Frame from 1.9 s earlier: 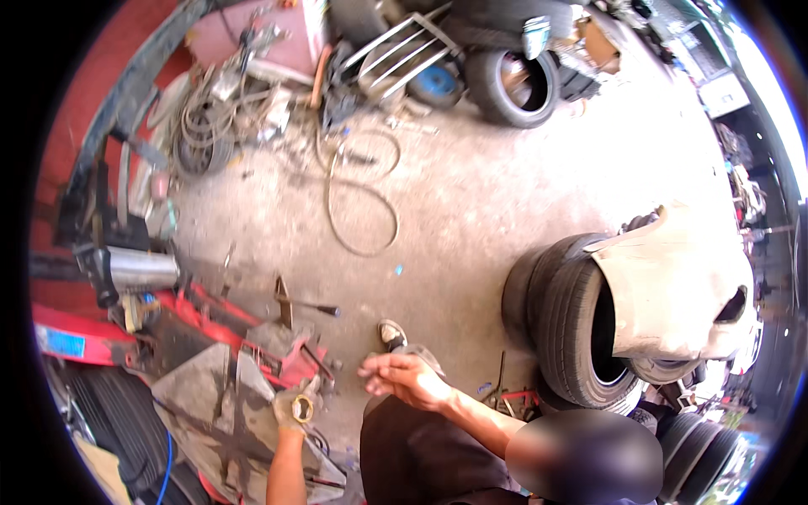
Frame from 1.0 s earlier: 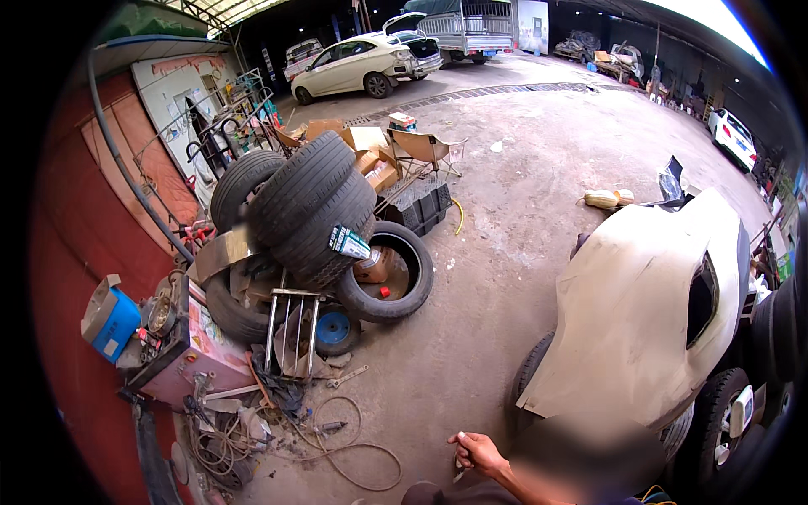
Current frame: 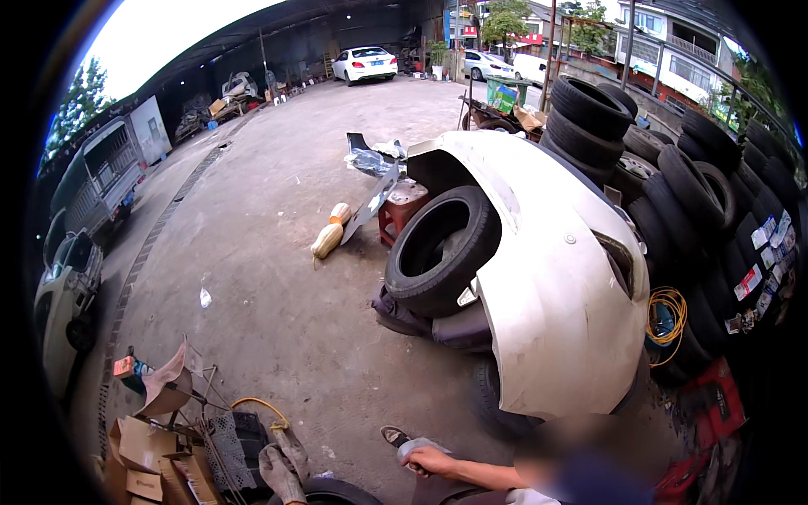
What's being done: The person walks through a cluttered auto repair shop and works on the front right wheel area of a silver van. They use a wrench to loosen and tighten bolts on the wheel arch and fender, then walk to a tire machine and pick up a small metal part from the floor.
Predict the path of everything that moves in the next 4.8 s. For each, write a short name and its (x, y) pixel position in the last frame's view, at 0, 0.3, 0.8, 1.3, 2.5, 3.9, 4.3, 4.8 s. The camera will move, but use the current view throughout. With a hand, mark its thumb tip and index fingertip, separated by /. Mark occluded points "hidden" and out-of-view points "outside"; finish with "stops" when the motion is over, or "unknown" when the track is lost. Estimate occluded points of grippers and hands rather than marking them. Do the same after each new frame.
grey work glove with yellow cuff: (292, 454) (296, 410) (254, 319) (232, 226) (215, 198) (190, 189) (175, 190) (150, 195)
grey work glove with yellow cuff: hidden hidden hidden hidden hidden (179, 190) (159, 187) (151, 195)
left hand: (274, 449)/(281, 450) (266, 400)/(270, 401) (243, 317)/(242, 317) (228, 233)/(232, 235) (206, 192)/(210, 192) (170, 190)/(171, 191) (156, 188)/(157, 189) (147, 195)/(148, 198)
right hand: (410, 458)/(402, 464) (309, 391)/(314, 412) (260, 314)/(265, 315) (232, 222)/(234, 223) (217, 189)/(218, 198) (191, 184)/(191, 189) (178, 184)/(177, 188) (151, 193)/(153, 196)

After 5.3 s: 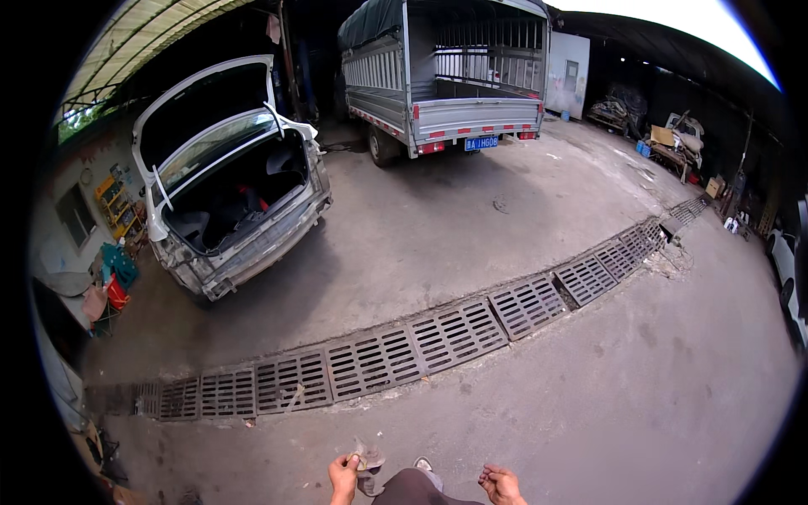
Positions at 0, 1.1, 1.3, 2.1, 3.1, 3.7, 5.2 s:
grey work glove with yellow cuff: (369, 457) (364, 257) (364, 240) hidden (331, 129) (318, 138) hidden
grey work glove with yellow cuff: (366, 481) hidden hidden hidden (331, 131) (321, 138) hidden
left hand: (357, 459)/(358, 459) (370, 330)/(365, 337) (365, 238)/(363, 241) (343, 231)/(342, 235) (325, 130)/(325, 131) (316, 137)/(315, 139) (287, 147)/(288, 150)
right hand: (489, 474)/(484, 469) (460, 203)/(456, 206) (425, 189)/(422, 193) (369, 147)/(367, 150) (341, 105)/(340, 107) (331, 106)/(325, 107) (293, 118)/(291, 119)

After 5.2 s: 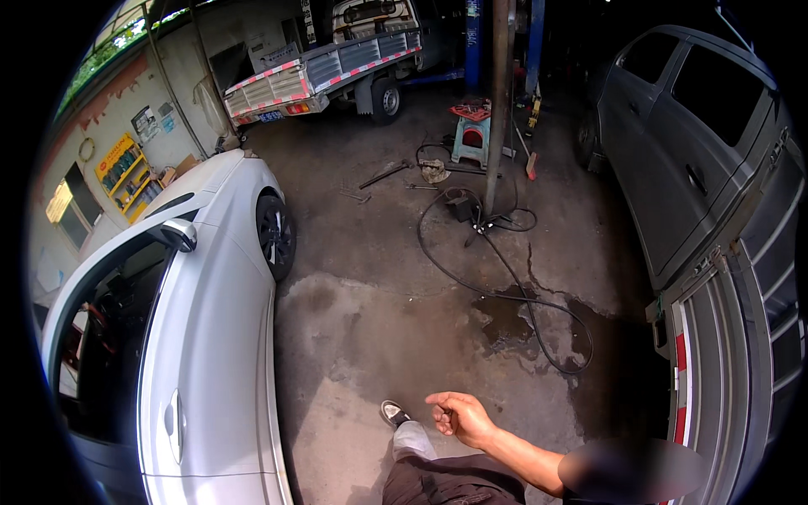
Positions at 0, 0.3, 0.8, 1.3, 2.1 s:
grey work glove with yellow cuff: hidden hidden (335, 243) (334, 178) (337, 110)
left hand: (356, 497)/(358, 502) (326, 415)/(326, 417) (316, 258)/(315, 254) (322, 265)/(321, 269) (330, 116)/(330, 116)
right hand: (442, 403)/(429, 402) (389, 338)/(378, 335) (386, 228)/(379, 227) (363, 143)/(356, 146) (353, 114)/(349, 114)

